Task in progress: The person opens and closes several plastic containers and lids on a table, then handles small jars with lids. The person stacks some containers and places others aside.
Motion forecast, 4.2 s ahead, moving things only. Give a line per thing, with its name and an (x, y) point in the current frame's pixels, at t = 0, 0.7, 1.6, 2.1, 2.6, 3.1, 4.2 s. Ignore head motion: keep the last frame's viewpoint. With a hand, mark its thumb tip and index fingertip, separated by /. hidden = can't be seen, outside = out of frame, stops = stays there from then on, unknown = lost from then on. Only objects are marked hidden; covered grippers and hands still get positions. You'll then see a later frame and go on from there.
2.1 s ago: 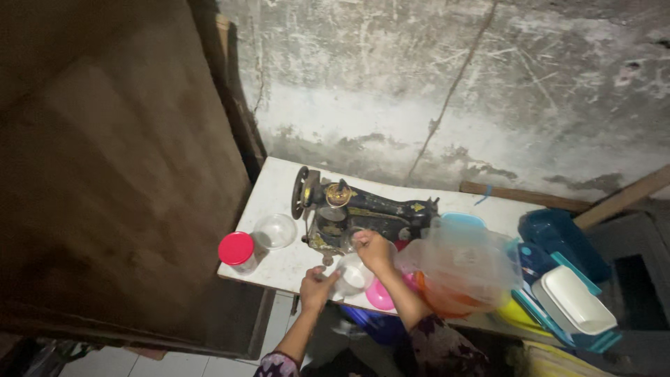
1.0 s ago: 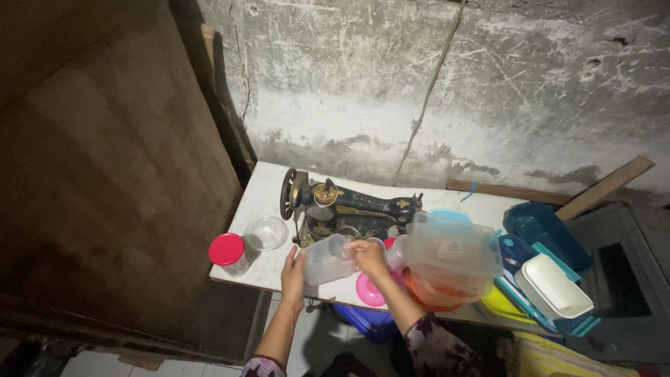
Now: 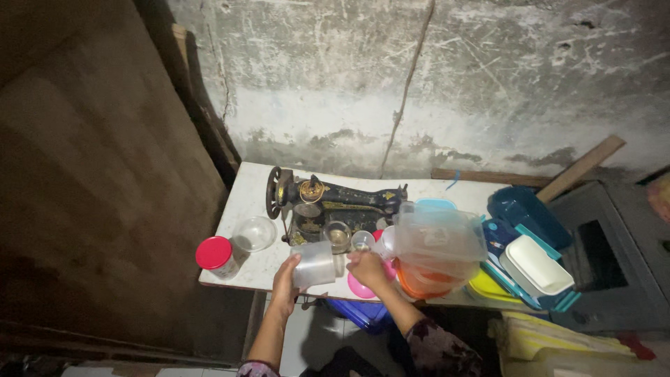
translucent plastic container: (316, 264) (312, 285) (312, 276) (310, 271) (305, 267) (304, 261) (313, 254)
pink lid with knob: (360, 284) (361, 281) (354, 253) (348, 243) (326, 253) (328, 251) (337, 246)
left hand: (297, 257)/(298, 254) (291, 278)/(298, 276) (279, 268)/(299, 269) (276, 268)/(303, 264) (275, 262)/(295, 257) (275, 256)/(292, 250) (313, 263)/(286, 230)
right hand: (349, 263)/(348, 256) (363, 279)/(363, 268) (373, 246)/(360, 247) (363, 232)/(354, 235) (329, 255)/(331, 237) (325, 249)/(328, 232) (340, 226)/(341, 231)

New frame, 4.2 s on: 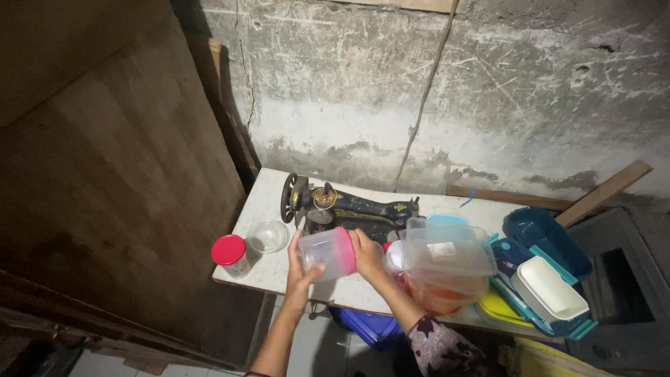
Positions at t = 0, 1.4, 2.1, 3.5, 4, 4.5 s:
translucent plastic container: (321, 256) (288, 273) (265, 278) stops
pink lid with knob: (345, 250) (308, 266) (265, 270) (263, 264) stops
small clear round jar: (344, 242) (344, 242) (344, 242) (342, 245) (328, 241) (324, 244)
left hand: (321, 262)/(297, 231) (273, 265)/(274, 265) (260, 279)/(254, 275) (291, 297)/(295, 292) (319, 272)/(307, 261) (341, 263)/(299, 230)
right hand: (350, 232)/(351, 237) (313, 247)/(304, 252) (283, 259)/(284, 256) (342, 255)/(342, 252) (347, 243)/(342, 240) (348, 248)/(341, 243)

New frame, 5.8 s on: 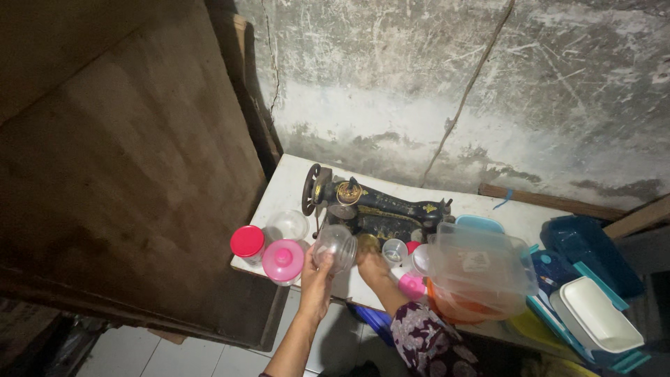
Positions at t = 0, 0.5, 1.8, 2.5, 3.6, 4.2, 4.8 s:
small clear round jar: (335, 249) (326, 249) (332, 253) (336, 255) stops
gold metal lid: (367, 244) (362, 242) (343, 249) stops
left hand: (329, 255)/(321, 240) (310, 247)/(325, 245) (317, 249)/(333, 245) (324, 248)/(336, 244) (329, 250)/(330, 244) (321, 245)/(336, 252) (322, 246)/(335, 248)
right hand: (364, 259)/(362, 248) (362, 242)/(365, 240) (341, 244)/(345, 226) (341, 255)/(339, 225) (350, 259)/(340, 232) (350, 276)/(335, 236) (348, 250)/(345, 226)

